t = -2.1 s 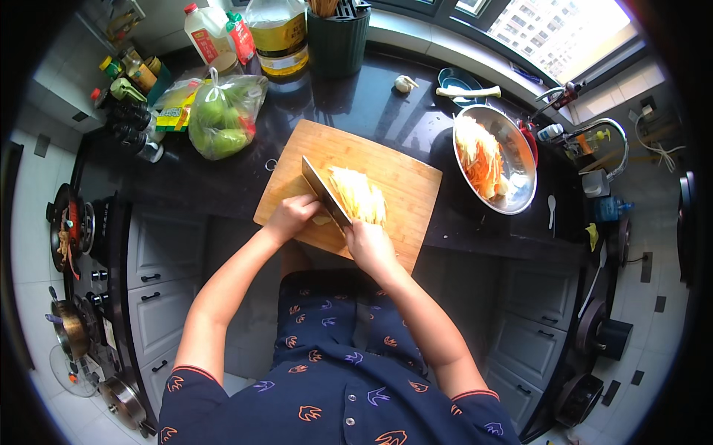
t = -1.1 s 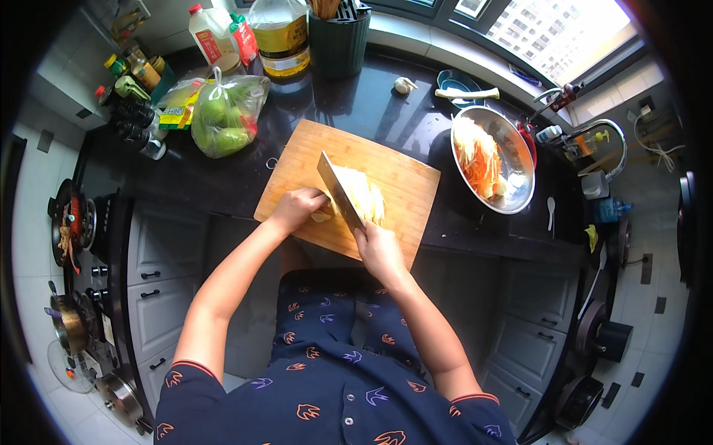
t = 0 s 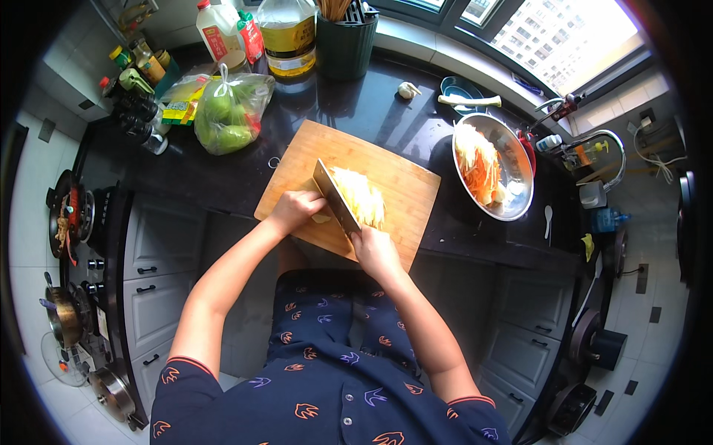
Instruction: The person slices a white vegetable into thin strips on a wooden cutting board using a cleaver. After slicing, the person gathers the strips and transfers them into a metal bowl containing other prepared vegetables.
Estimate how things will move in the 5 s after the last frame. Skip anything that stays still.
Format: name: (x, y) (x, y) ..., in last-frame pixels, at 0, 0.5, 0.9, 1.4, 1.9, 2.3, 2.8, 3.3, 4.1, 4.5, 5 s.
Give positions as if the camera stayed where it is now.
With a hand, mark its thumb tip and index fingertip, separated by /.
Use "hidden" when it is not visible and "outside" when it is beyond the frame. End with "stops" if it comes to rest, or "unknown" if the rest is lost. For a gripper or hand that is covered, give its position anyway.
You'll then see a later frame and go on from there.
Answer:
cleaver with wooden handle: (336, 200) (335, 200) (338, 201) (335, 201) (336, 203) (338, 209) (341, 207) (339, 206) (344, 211) (346, 211) (336, 219)
left hand: (317, 206)/(321, 204) (317, 207)/(320, 205) (317, 208)/(321, 205) (315, 208)/(320, 206) (312, 211)/(319, 205) (304, 216)/(313, 209) (313, 210)/(321, 208) (311, 212)/(322, 209) (314, 220)/(317, 214) (311, 217)/(319, 211) (315, 222)/(321, 218)
right hand: (353, 234)/(358, 237) (351, 235)/(356, 237) (353, 236)/(360, 240) (350, 235)/(358, 239) (354, 236)/(359, 239) (360, 240)/(365, 244) (360, 240)/(366, 246) (355, 240)/(361, 245) (364, 244)/(370, 250) (366, 246)/(373, 252) (363, 251)/(370, 255)

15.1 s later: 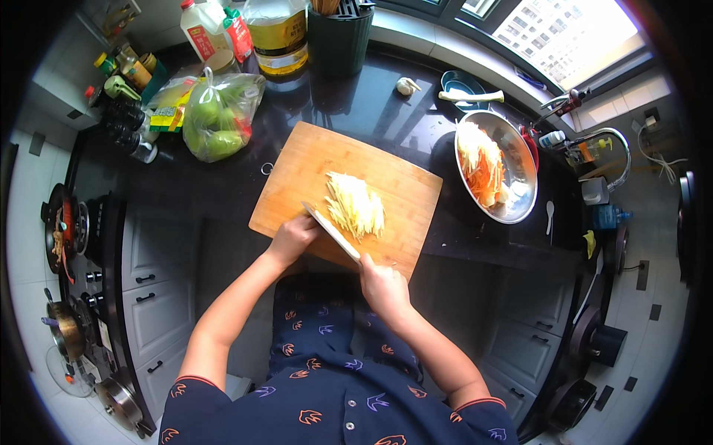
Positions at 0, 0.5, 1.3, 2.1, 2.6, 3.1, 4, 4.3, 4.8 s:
cleaver with wooden handle: (333, 233) (330, 227) (329, 220) (323, 217) (320, 219) (319, 217) (321, 216) (317, 216) (323, 218)
right hand: (366, 269)/(367, 266) (363, 262)/(364, 261) (360, 257)/(364, 259) (353, 252)/(356, 255) stops

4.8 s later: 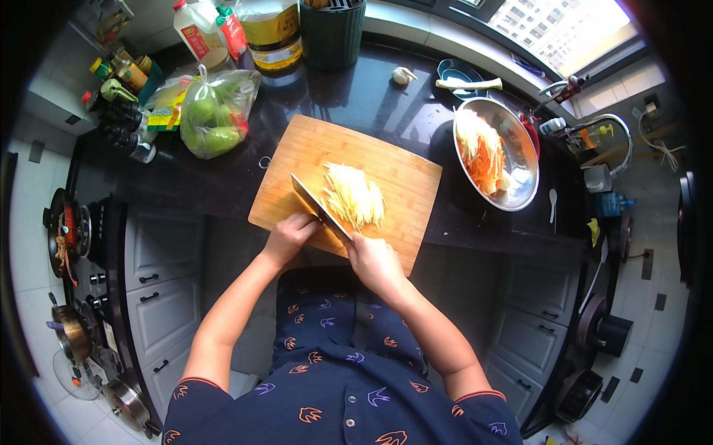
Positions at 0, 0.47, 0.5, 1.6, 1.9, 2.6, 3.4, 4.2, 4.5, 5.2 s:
cleaver with wooden handle: (322, 210) (321, 203) (321, 204) (321, 208) (320, 211) (318, 211) (340, 216) (355, 231) (361, 231) (368, 237)
left hand: (312, 228)/(318, 223) (310, 230)/(317, 224) (309, 231)/(317, 224) (308, 230)/(317, 223) (308, 228)/(316, 223) (309, 230)/(317, 224) (294, 226)/(299, 223) (335, 205)/(336, 203) (345, 236)/(347, 235) (367, 246)/(367, 241)
right hand: (348, 243)/(355, 247) (346, 238)/(351, 240) (346, 239)/(351, 241) (346, 243)/(352, 246) (345, 245)/(351, 247) (345, 244)/(351, 247) (386, 242)/(384, 235) (397, 244)/(395, 238) (398, 244)/(395, 237) (394, 247)/(392, 243)

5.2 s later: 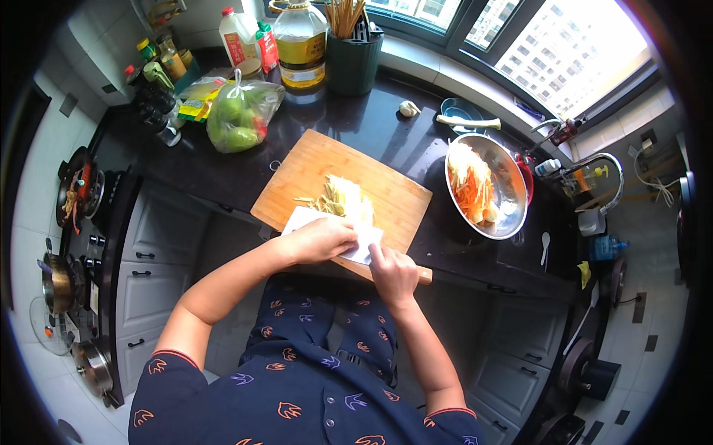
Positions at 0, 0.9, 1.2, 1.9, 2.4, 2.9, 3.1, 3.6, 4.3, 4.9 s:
cleaver with wooden handle: (354, 243) (343, 243) (350, 238) (349, 242) (353, 239) (381, 232) (396, 222) (407, 232) (361, 222) (361, 225)
left hand: (352, 248)/(352, 246) (337, 215)/(340, 213) (327, 244)/(329, 243) (332, 223)/(337, 222) (323, 218)/(327, 218) (297, 185)/(299, 177) (316, 196)/(319, 183) (335, 207)/(336, 180) (334, 213)/(338, 183) (344, 215)/(349, 189)
right hand: (377, 256)/(375, 251) (379, 259)/(378, 256) (383, 256)/(381, 253) (382, 256)/(381, 252) (388, 257)/(388, 255) (395, 255)/(400, 254) (400, 254)/(399, 260) (410, 259)/(407, 265) (366, 246)/(363, 252) (366, 247)/(364, 253)

